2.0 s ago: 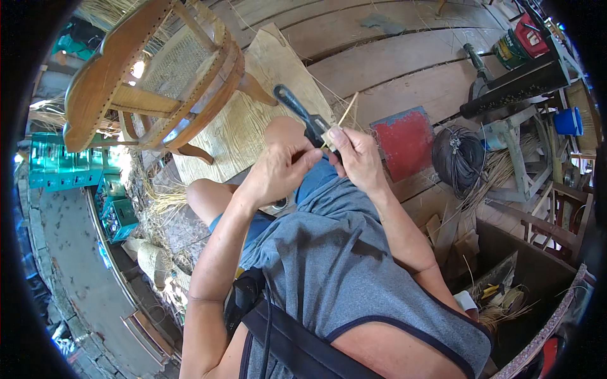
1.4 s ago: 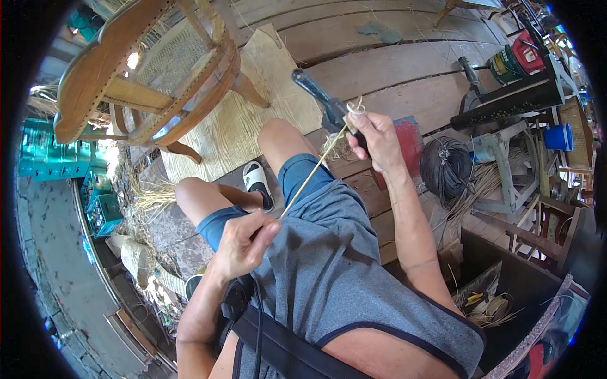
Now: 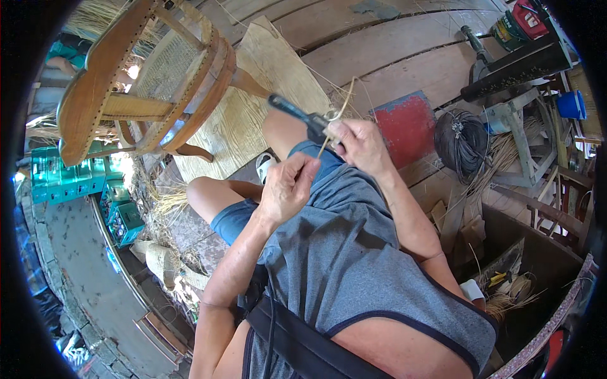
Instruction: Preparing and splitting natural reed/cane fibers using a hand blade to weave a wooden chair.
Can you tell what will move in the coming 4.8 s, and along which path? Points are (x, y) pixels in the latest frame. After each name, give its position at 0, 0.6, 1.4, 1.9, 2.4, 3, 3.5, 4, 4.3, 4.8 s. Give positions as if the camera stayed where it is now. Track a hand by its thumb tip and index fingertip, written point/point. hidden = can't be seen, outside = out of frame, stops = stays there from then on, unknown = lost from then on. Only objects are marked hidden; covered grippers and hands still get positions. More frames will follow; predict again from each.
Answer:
black two-handled spokeshave blade: (318, 126) (326, 98) (337, 111) (375, 80) (360, 77) (335, 107) (347, 92) (434, 31) (350, 133) (436, 190)
thin cane strip: (327, 140) (307, 164) (351, 129) (345, 152) (340, 140) (348, 128) (340, 141) (253, 195) (364, 81) (389, 32)
left hand: (318, 163)/(314, 169) (275, 233)/(276, 236) (343, 136)/(337, 147) (306, 208)/(302, 212) (307, 175)/(289, 134) (347, 133)/(344, 139) (311, 191)/(306, 196) (249, 199)/(253, 204) (347, 107)/(357, 110) (379, 48)/(377, 47)
right hand: (331, 127)/(332, 144) (351, 87)/(344, 103) (357, 111)/(351, 125) (389, 81)/(377, 94) (383, 80)/(373, 92) (355, 111)/(350, 123) (373, 86)/(362, 101) (454, 43)/(448, 64) (374, 132)/(362, 147) (442, 190)/(435, 206)

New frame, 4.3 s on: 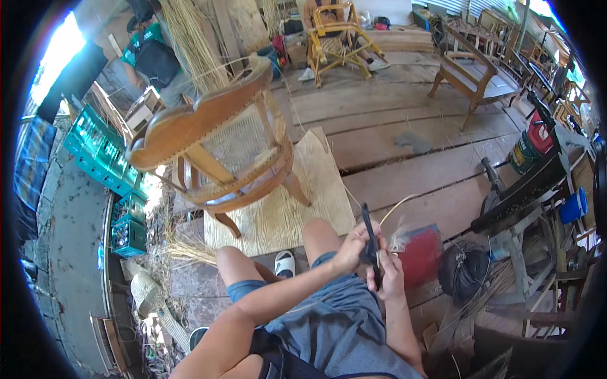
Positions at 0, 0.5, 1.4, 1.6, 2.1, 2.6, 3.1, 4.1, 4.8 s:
black two-handled spokeshave blade: (371, 248) (430, 307) (475, 195) (415, 252) (362, 257) (359, 259) (387, 243) (498, 183) (382, 138)
thin cane strip: (391, 211) (418, 173) (378, 225) (378, 222) (371, 260) (378, 257) (370, 269) (282, 271) (265, 171)
left hand: (374, 229)/(380, 232) (408, 186)/(406, 185) (339, 253)/(343, 253) (360, 241)/(366, 238) (367, 264)/(362, 259) (360, 271)/(359, 275) (346, 285)/(343, 286) (215, 291)/(215, 290) (188, 200)/(195, 193)
right hand: (388, 251)/(376, 260) (435, 307)/(426, 321) (479, 199)/(469, 198) (424, 253)/(419, 253) (377, 257)/(379, 260) (369, 263)/(367, 272) (400, 244)/(393, 256) (507, 170)/(502, 171) (391, 137)/(387, 150)

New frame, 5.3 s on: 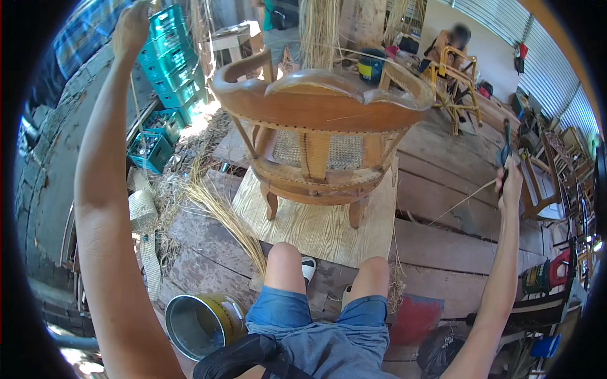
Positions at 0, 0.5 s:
black two-handled spokeshave blade: (505, 156) (510, 178)

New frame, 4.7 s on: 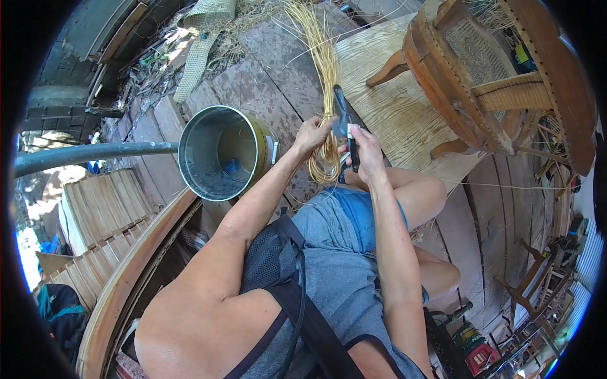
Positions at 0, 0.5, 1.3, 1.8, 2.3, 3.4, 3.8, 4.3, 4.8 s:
black two-handled spokeshave blade: (344, 127) hidden hidden (434, 280) (469, 298) outside (436, 302) (498, 368) (454, 292)
thin cane strip: hidden (412, 237) (441, 221) (423, 270) (437, 280) (508, 193) (433, 252) (469, 273) (431, 284)
bundle of cane strips: (327, 90) (329, 100) (365, 83) stops
left hand: (334, 119)/(330, 128) (328, 123)/(320, 125) (363, 174)/(370, 176) (417, 261)/(417, 264) (416, 259)/(408, 260) (517, 135)/(514, 128) (454, 290)/(455, 286) (400, 186)/(396, 184) (424, 278)/(418, 277)
right hand: (354, 125)/(343, 131) (490, 361)/(490, 354) (506, 354)/(508, 343) (443, 295)/(437, 279) (469, 309)/(467, 296) outside (442, 315)/(439, 302) (494, 367)/(496, 361) (452, 303)/(450, 292)

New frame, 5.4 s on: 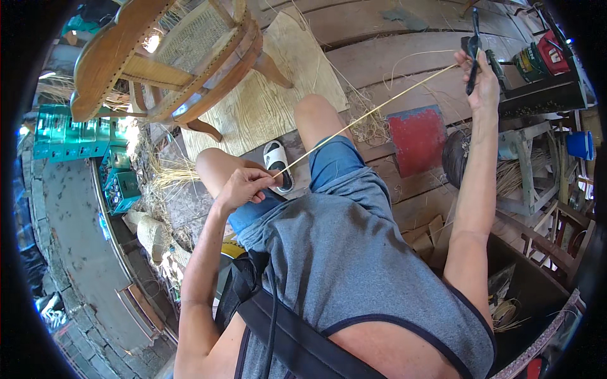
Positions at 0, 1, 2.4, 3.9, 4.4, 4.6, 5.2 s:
black two-handled spokeshave blade: (472, 47) (354, 144) (322, 104) (334, 128) (340, 128) (360, 105) (377, 86)
thin cane strip: (365, 116) (376, 141) (297, 169) (347, 138) (330, 160) (327, 159) (314, 165)
left hand: (272, 179)/(274, 182) (358, 155)/(355, 150) (257, 232)/(259, 233) (332, 153)/(326, 152) (309, 185)/(304, 187) (277, 212)/(275, 215) (232, 251)/(230, 255)
right hand: (480, 52)/(467, 48) (367, 148)/(370, 157) (344, 99)/(340, 118) (353, 133)/(343, 142) (356, 129)/(348, 144) (377, 105)/(369, 121) (392, 91)/(383, 107)

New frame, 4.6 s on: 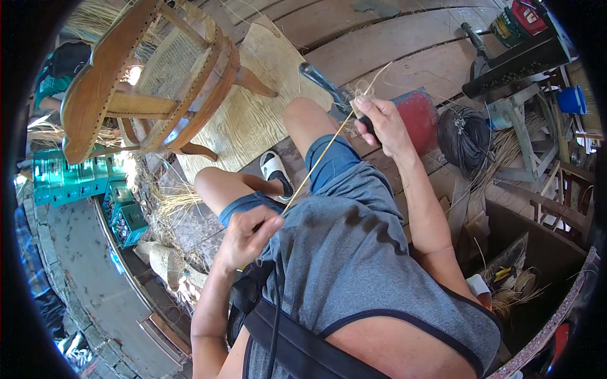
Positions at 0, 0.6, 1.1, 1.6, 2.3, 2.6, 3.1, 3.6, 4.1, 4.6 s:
black two-handled spokeshave blade: (342, 102) (356, 80) (369, 89) (369, 125) (356, 121) (351, 130) (345, 124) (378, 82) (345, 104) (336, 123)
thin cane strip: (319, 161) (306, 169) (323, 154) (364, 146) (345, 166) (340, 169) (343, 151) (328, 170) (354, 126) (343, 142)
left hand: (278, 222)/(277, 225) (241, 267)/(240, 271) (249, 209)/(240, 192) (359, 155)/(355, 164) (353, 138)/(351, 148) (357, 150)/(349, 157) (331, 175)/(322, 185) (265, 254)/(263, 258) (345, 143)/(338, 142) (336, 161)/(324, 169)
right hand: (359, 99)/(354, 116) (372, 82)/(366, 99) (385, 92)/(380, 111) (381, 126)/(375, 143) (372, 123)/(372, 147) (366, 130)/(366, 152) (366, 118)/(361, 135) (395, 80)/(386, 91) (365, 107)/(357, 120) (355, 119)/(353, 137)

